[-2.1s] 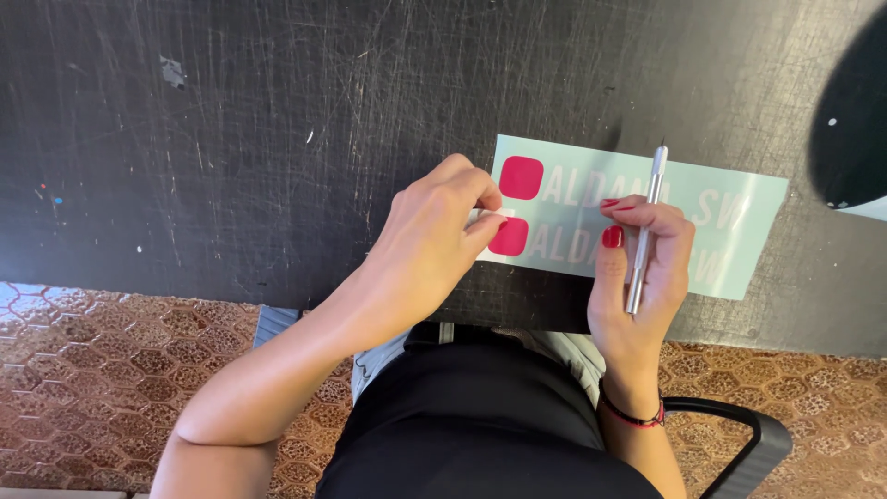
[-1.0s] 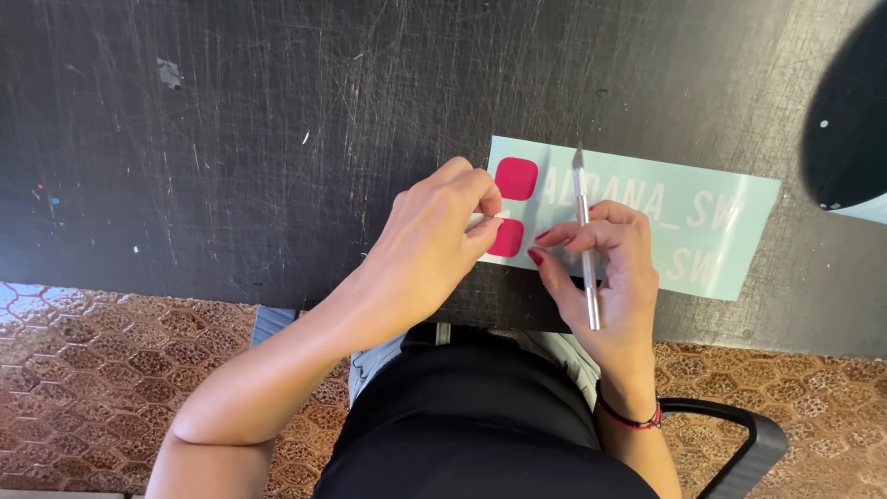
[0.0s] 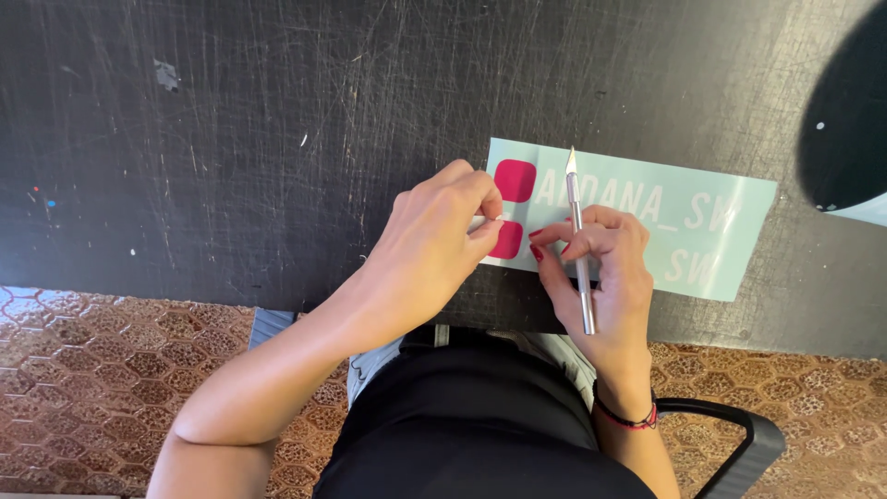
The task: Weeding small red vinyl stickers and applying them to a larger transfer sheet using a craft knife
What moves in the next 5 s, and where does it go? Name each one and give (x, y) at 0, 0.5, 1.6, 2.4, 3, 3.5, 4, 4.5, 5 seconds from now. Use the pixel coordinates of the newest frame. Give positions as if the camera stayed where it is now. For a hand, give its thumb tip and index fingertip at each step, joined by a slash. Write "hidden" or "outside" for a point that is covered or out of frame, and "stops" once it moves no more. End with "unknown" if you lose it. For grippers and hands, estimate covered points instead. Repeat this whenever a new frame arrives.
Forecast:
silver craft knife: (579, 241) (585, 244) (612, 246) (620, 223) (622, 222) (610, 213) (608, 210) (623, 219) (621, 225)
white backing paper piece: (484, 222) (484, 221) (485, 221) (496, 222) (494, 222) (499, 220) (458, 235) (351, 175) (344, 174)
left hand: (490, 224)/(488, 230) (488, 221)/(486, 229) (483, 221)/(486, 230) (491, 222)/(493, 227) (492, 224)/(493, 226) (501, 223)/(497, 216) (439, 227)/(470, 202) (361, 182)/(375, 130) (565, 309)/(542, 218)
right hand: (551, 254)/(574, 256) (572, 265)/(578, 258) (558, 255)/(578, 235) (552, 243)/(584, 230) (551, 239)/(588, 225) (522, 228)/(583, 207) (525, 230)/(581, 206) (582, 230)/(591, 212) (594, 241)/(594, 214)

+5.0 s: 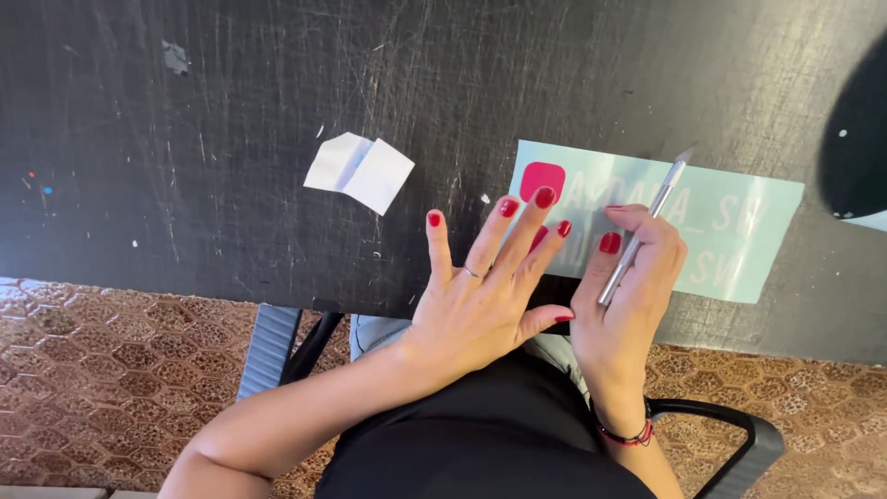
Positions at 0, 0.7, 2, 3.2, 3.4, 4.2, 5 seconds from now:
silver craft knife: (643, 230) (645, 221) (575, 328) (577, 325) (573, 315) (592, 327) (579, 340)
left hand: (580, 313)/(560, 220) (561, 299)/(520, 218) (524, 284)/(506, 256) (518, 268)/(514, 253) (517, 268)/(513, 253) (519, 263)/(496, 244) (493, 307)/(500, 291)
right hand: (614, 245)/(616, 218) (611, 241)/(616, 218) (543, 285)/(544, 295) (542, 276)/(553, 290) (538, 271)/(547, 282) (557, 279)/(570, 290) (544, 293)/(552, 308)

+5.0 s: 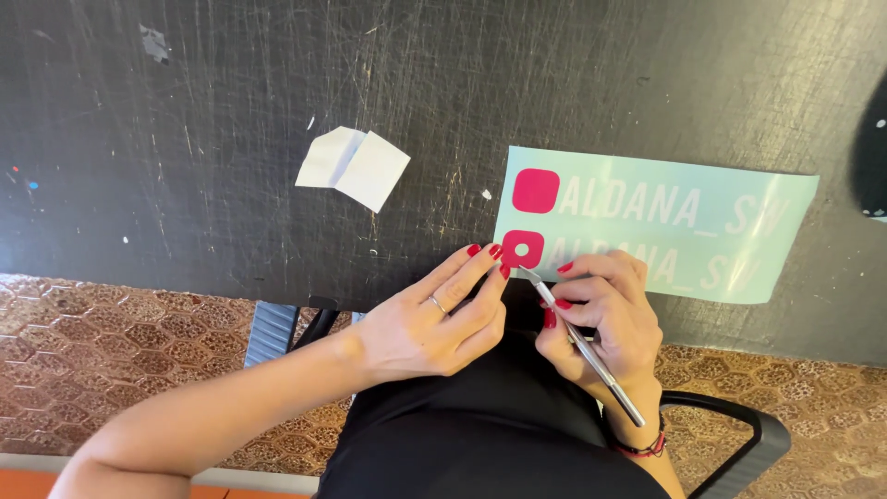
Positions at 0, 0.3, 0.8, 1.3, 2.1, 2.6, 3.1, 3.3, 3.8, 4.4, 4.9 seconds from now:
left hand: (493, 313)/(502, 295) (494, 307)/(506, 295) (499, 306)/(499, 296) (497, 314)/(504, 296) (503, 312)/(508, 294) (497, 300)/(508, 289) (505, 290)/(519, 277) (506, 280)/(517, 269) (497, 290)/(505, 286) (498, 277)/(507, 272) (502, 278)/(513, 268)
right hand: (548, 296)/(556, 312) (546, 290)/(551, 313) (546, 294)/(555, 310) (545, 297)/(554, 314) (546, 295)/(554, 308) (547, 285)/(554, 299) (555, 297)/(568, 309) (557, 298)/(571, 314) (550, 298)/(561, 308) (550, 293)/(557, 308) (556, 282)/(562, 294)

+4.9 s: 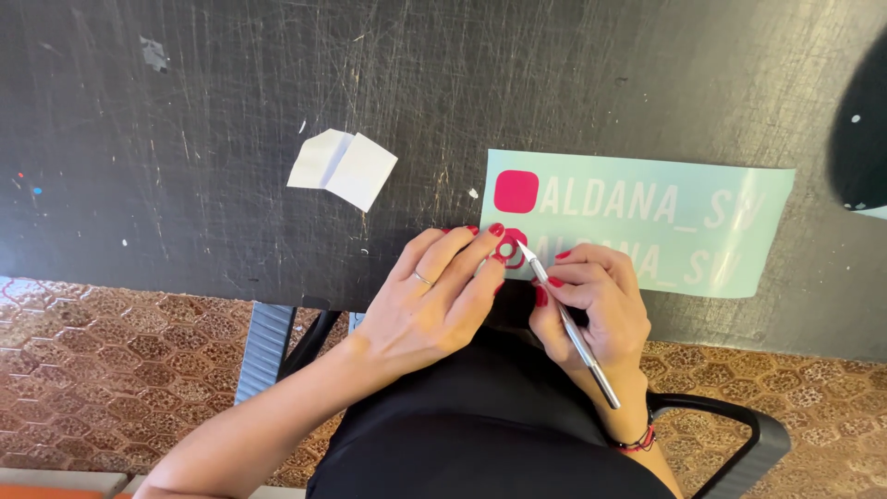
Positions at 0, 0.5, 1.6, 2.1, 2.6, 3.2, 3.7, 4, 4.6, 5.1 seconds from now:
left hand: (488, 273)/(499, 262) (508, 276)/(514, 263) (504, 280)/(505, 262) (498, 276)/(499, 256) (486, 279)/(497, 265) (484, 263)/(483, 250) (502, 261)/(499, 254) (505, 261)/(501, 252) (506, 262)/(500, 252) (503, 257)/(510, 249)

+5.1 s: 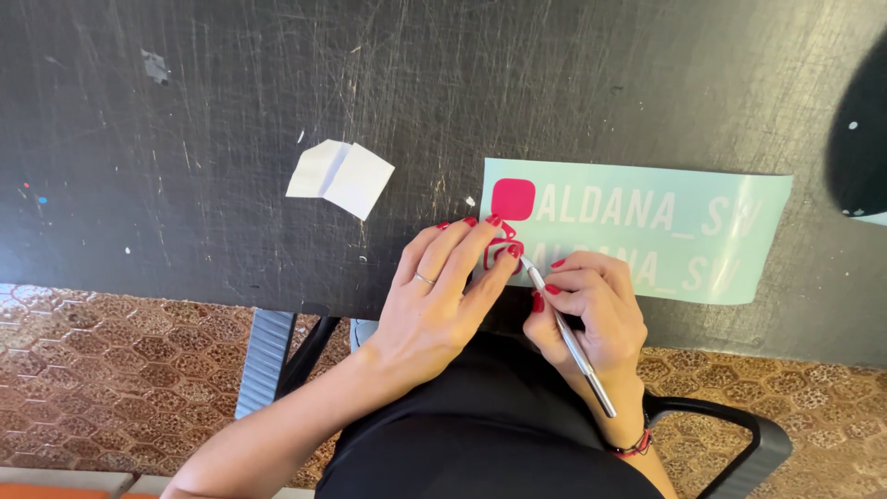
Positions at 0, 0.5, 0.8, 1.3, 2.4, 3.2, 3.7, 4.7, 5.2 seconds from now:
silver craft knife: (570, 335) (580, 339) (571, 323) (543, 316) (550, 318) (655, 383) (636, 375) (612, 246) (619, 276)
light blue transfer sheet with lettering: (625, 230) (625, 230) (625, 230) (625, 230) (625, 230) (625, 230) (632, 234) (640, 214) (640, 214)
left hand: (500, 264)/(507, 255) (493, 265)/(501, 260) (498, 269)/(491, 267) (498, 264)/(482, 256) (348, 157)/(335, 166) (394, 294)/(435, 292) (490, 331)/(447, 343) (521, 260)/(511, 218) (487, 249)/(504, 223)
right hand: (541, 281)/(548, 297) (545, 291)/(557, 298) (539, 304)/(542, 262) (525, 287)/(514, 255) (553, 286)/(522, 259) (610, 331)/(612, 293) (567, 315)/(571, 328) (579, 221)/(589, 205) (579, 219)/(588, 223)

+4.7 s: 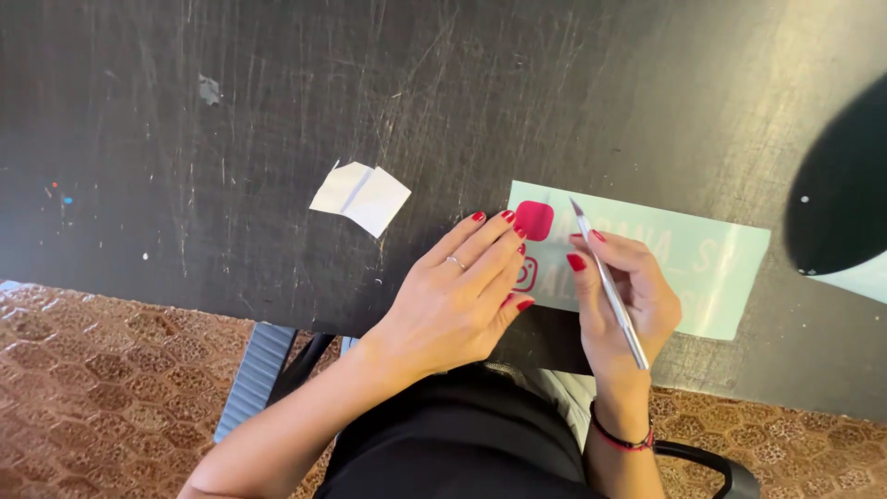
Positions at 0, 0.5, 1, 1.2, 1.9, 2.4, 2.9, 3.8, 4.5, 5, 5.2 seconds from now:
silver craft knife: (610, 284) (615, 312) (609, 305) (609, 304) (586, 316) (591, 317) (583, 316) (579, 315) (593, 309) (597, 314) (594, 318)
left hand: (529, 291)/(522, 252) (499, 279)/(520, 256) (501, 289)/(505, 263) (502, 294)/(506, 273) (532, 287)/(527, 244) (528, 281)/(531, 242) (530, 278)/(528, 238) (531, 272)/(528, 238) (534, 272)/(528, 244) (529, 276)/(519, 250) (532, 276)/(525, 245)
right hand: (582, 260)/(590, 246) (580, 258)/(588, 263) (582, 255)/(586, 255) (581, 254)/(585, 255) (559, 267)/(568, 276) (552, 265)/(565, 271) (556, 267)/(564, 272) (552, 263)/(561, 266) stops

